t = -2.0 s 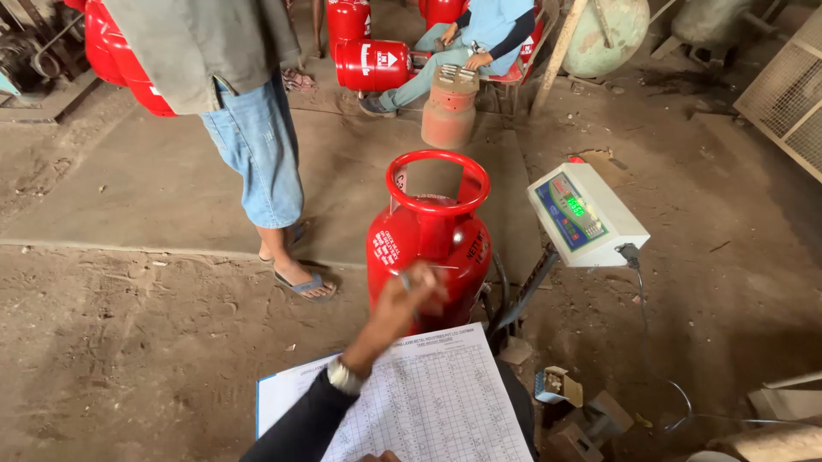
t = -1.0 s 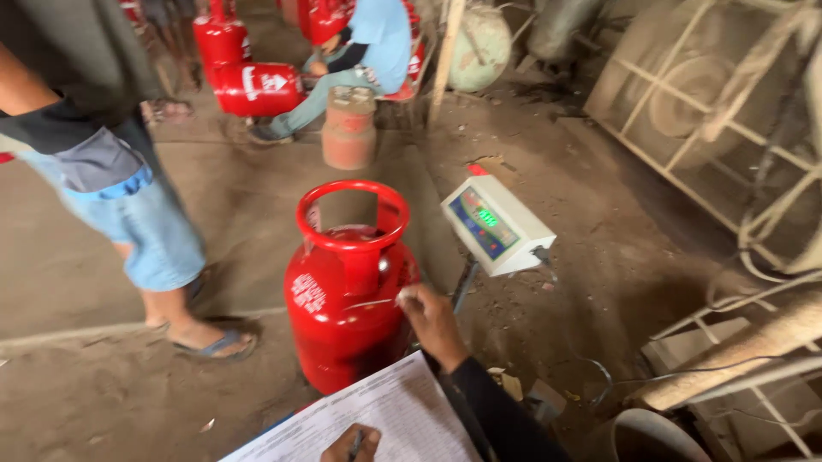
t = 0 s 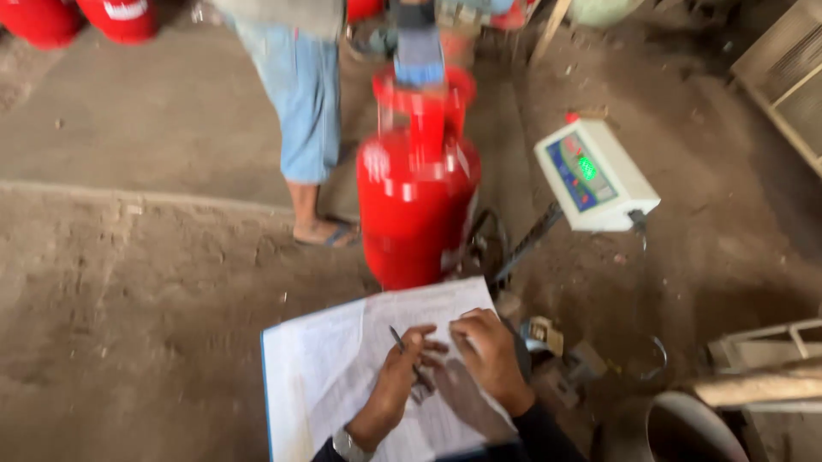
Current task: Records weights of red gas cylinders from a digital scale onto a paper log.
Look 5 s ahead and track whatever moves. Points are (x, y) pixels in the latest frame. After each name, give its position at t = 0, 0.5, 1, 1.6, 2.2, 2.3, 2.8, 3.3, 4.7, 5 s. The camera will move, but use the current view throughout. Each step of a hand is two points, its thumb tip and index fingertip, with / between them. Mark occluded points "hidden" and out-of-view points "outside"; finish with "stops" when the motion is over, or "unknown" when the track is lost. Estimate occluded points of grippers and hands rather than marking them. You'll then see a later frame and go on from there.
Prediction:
black pen: (410, 357) (463, 398) (509, 450) outside (408, 370) (408, 371) (410, 369) (414, 369) (373, 414) (370, 398)
paper log sheets in a blue folder: (385, 379) (397, 384) (401, 385) (402, 381) (405, 384) (405, 385) (404, 385) (406, 384) (395, 374) (401, 373)
left hand: (417, 335)/(437, 337) (399, 360)/(404, 352) (395, 388)/(364, 339) (341, 367)/(329, 346) (329, 377)/(312, 358) (329, 378)/(314, 360) (330, 378)/(319, 370) (331, 379)/(324, 371) (331, 357)/(305, 335) (327, 260)/(276, 212)
right hand: (459, 333)/(455, 324) (453, 400)/(457, 397) (484, 428)/(522, 391) (401, 453)/(382, 426) (387, 357)/(389, 360) (389, 358)/(390, 362) (391, 356)/(391, 363) (395, 356)/(395, 365) (350, 413)/(349, 378) (353, 410)/(350, 377)

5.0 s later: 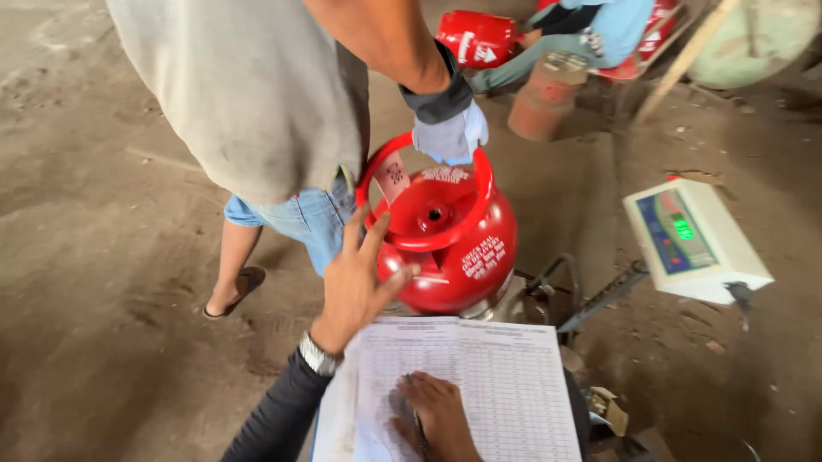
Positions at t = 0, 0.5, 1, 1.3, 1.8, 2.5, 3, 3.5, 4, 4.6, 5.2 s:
black pen: (415, 413) (415, 424) (397, 399) (395, 394) (408, 373) (424, 346) (442, 355) (443, 348) (481, 388) (417, 363) (420, 371)
paper log sheets in a blue folder: (450, 398) (455, 403) (462, 397) (469, 397) (456, 392) (451, 368) (456, 357) (442, 389) (451, 393) stops
small white chalk piece: hidden hidden hidden hidden hidden hidden (551, 222) (520, 318) hidden hidden hidden
red gas cylinder: (443, 237) (498, 256) (513, 257) (514, 257) (504, 244) (504, 244) (504, 244) (504, 244) (504, 244) (504, 244) hidden
left hand: (416, 267)/(384, 215) (489, 250)/(464, 222) (538, 217)/(523, 191) (540, 212)/(521, 189) (516, 244)/(510, 224) (439, 341)/(451, 340) (459, 357)/(457, 367) (455, 343)/(472, 352) (410, 362)/(395, 347) (380, 368)/(327, 319) (379, 370)/(329, 320)
right hand: (396, 420)/(400, 386) (394, 423)/(401, 391) (388, 411)/(391, 398) (388, 410)/(391, 399) (389, 417)/(387, 403) (484, 350)/(485, 341) (547, 239)/(550, 236) (516, 323)/(518, 322) (461, 389)/(464, 385) (395, 356)/(398, 353) (398, 358)/(401, 362)

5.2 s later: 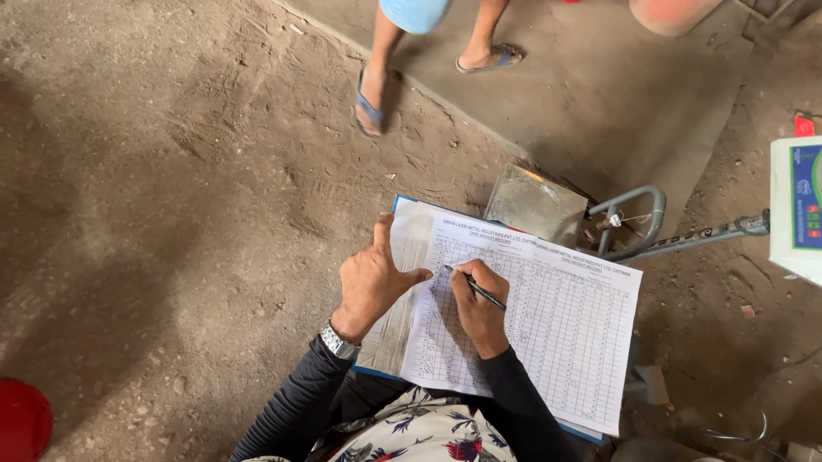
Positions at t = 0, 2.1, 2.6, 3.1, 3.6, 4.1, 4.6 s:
black pen: (475, 287) hidden (520, 283) (502, 284) (488, 238) (621, 133) (654, 135)
paper log sheets in a blue folder: (503, 318) hidden (461, 284) (490, 289) (479, 317) (494, 325) (490, 315)
red gas cylinder: hidden outside outside outside outside (644, 196) (633, 195)

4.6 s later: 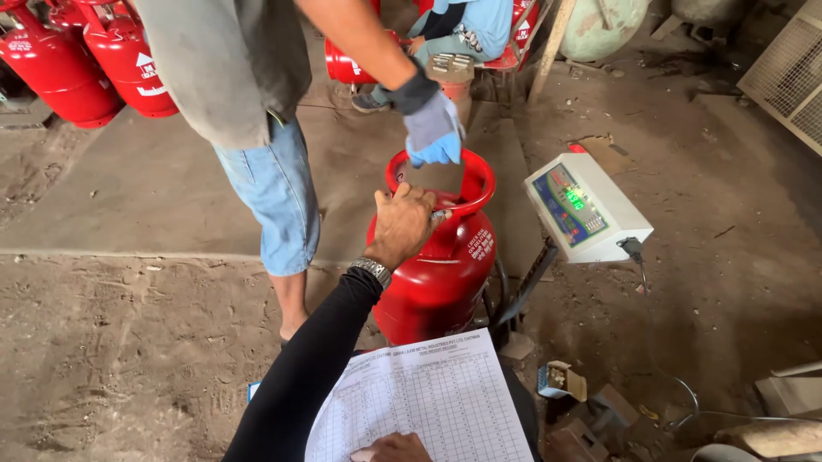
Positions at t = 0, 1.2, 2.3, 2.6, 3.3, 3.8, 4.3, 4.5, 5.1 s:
black pen: (439, 216) (396, 375) (425, 417) (489, 438) outside (542, 457) (549, 459) stops
paper log sheets in a blue folder: (417, 408) (416, 367) (406, 421) (400, 434) (385, 430) (397, 426) stops
red gas cylinder: (433, 263) (424, 240) (424, 240) (424, 240) hidden hidden hidden hidden hidden
left hand: (446, 216)/(427, 203) (410, 367)/(407, 369) (407, 373)/(439, 371) (409, 460)/outside (436, 424)/(432, 396) (432, 439)/(428, 397) (434, 430)/(426, 395) stops
right hand: outside/(363, 461) (471, 306)/(466, 292) (420, 411)/(413, 387) (468, 431)/(475, 428) (551, 458)/(530, 423) (519, 434)/(521, 432) (524, 434)/(525, 439) stops

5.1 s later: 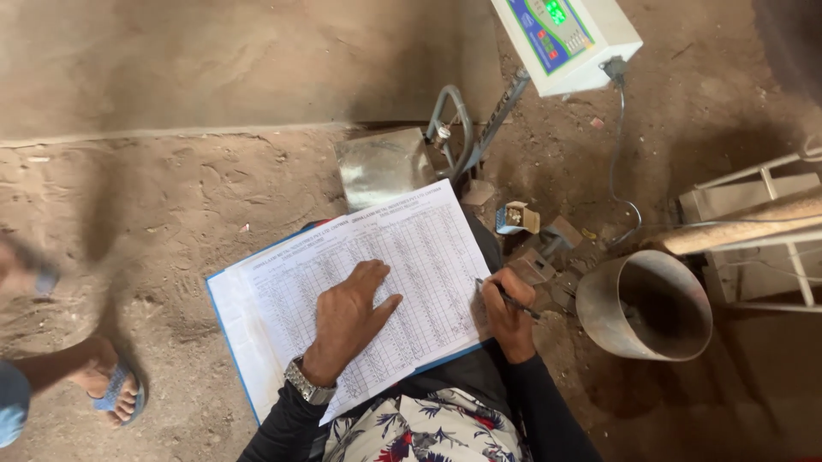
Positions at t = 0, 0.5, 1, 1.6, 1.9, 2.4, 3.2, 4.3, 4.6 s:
black pen: (511, 300) (487, 292) (384, 293) (372, 258) (371, 258) (319, 250) (312, 139) (358, 51) (333, 200)
paper log sheets in a blue folder: (360, 302) (368, 295) (356, 290) (354, 291) (357, 290) (353, 296) (360, 293) (358, 283) (337, 281)
red gas cylinder: hidden hidden hidden hidden outside outside (363, 122) (376, 117) (371, 100)
left hand: (397, 298)/(383, 268) (410, 288)/(407, 278) (386, 257)/(408, 256) (389, 257)/(386, 260) (389, 255)/(386, 262) (337, 235)/(360, 248) (331, 137)/(314, 116) (379, 55)/(377, 32) (351, 183)/(367, 195)
right hand: (488, 283)/(488, 288) (467, 283)/(470, 277) (406, 279)/(405, 264) (432, 238)/(430, 231) (430, 238)/(428, 231) (426, 239)/(426, 235) (428, 244)/(428, 237) (418, 246)/(416, 238) (423, 246)/(413, 235)

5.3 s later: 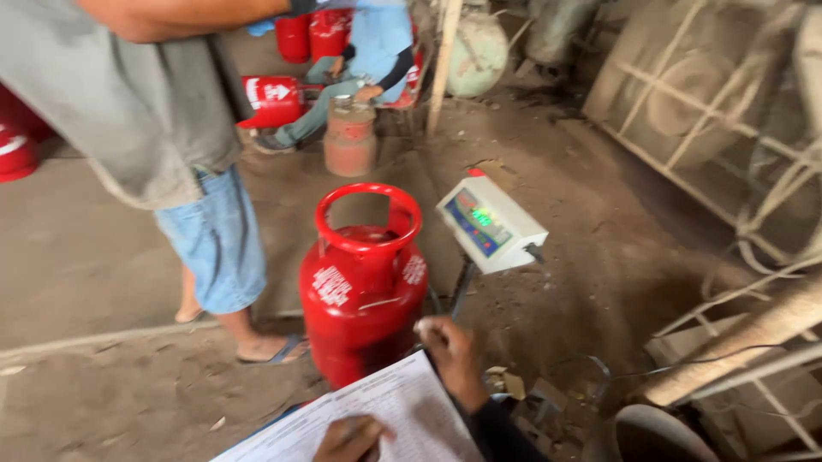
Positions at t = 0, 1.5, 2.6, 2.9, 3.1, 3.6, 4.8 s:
black pen: (352, 432) outside outside outside outside outside outside
paper log sheets in a blue folder: (353, 421) outside outside outside outside outside outside
left hand: (379, 428)/(386, 440) outside (367, 454)/(379, 461) outside outside outside outside
right hand: (424, 327)/(423, 322) outside outside outside outside outside outside

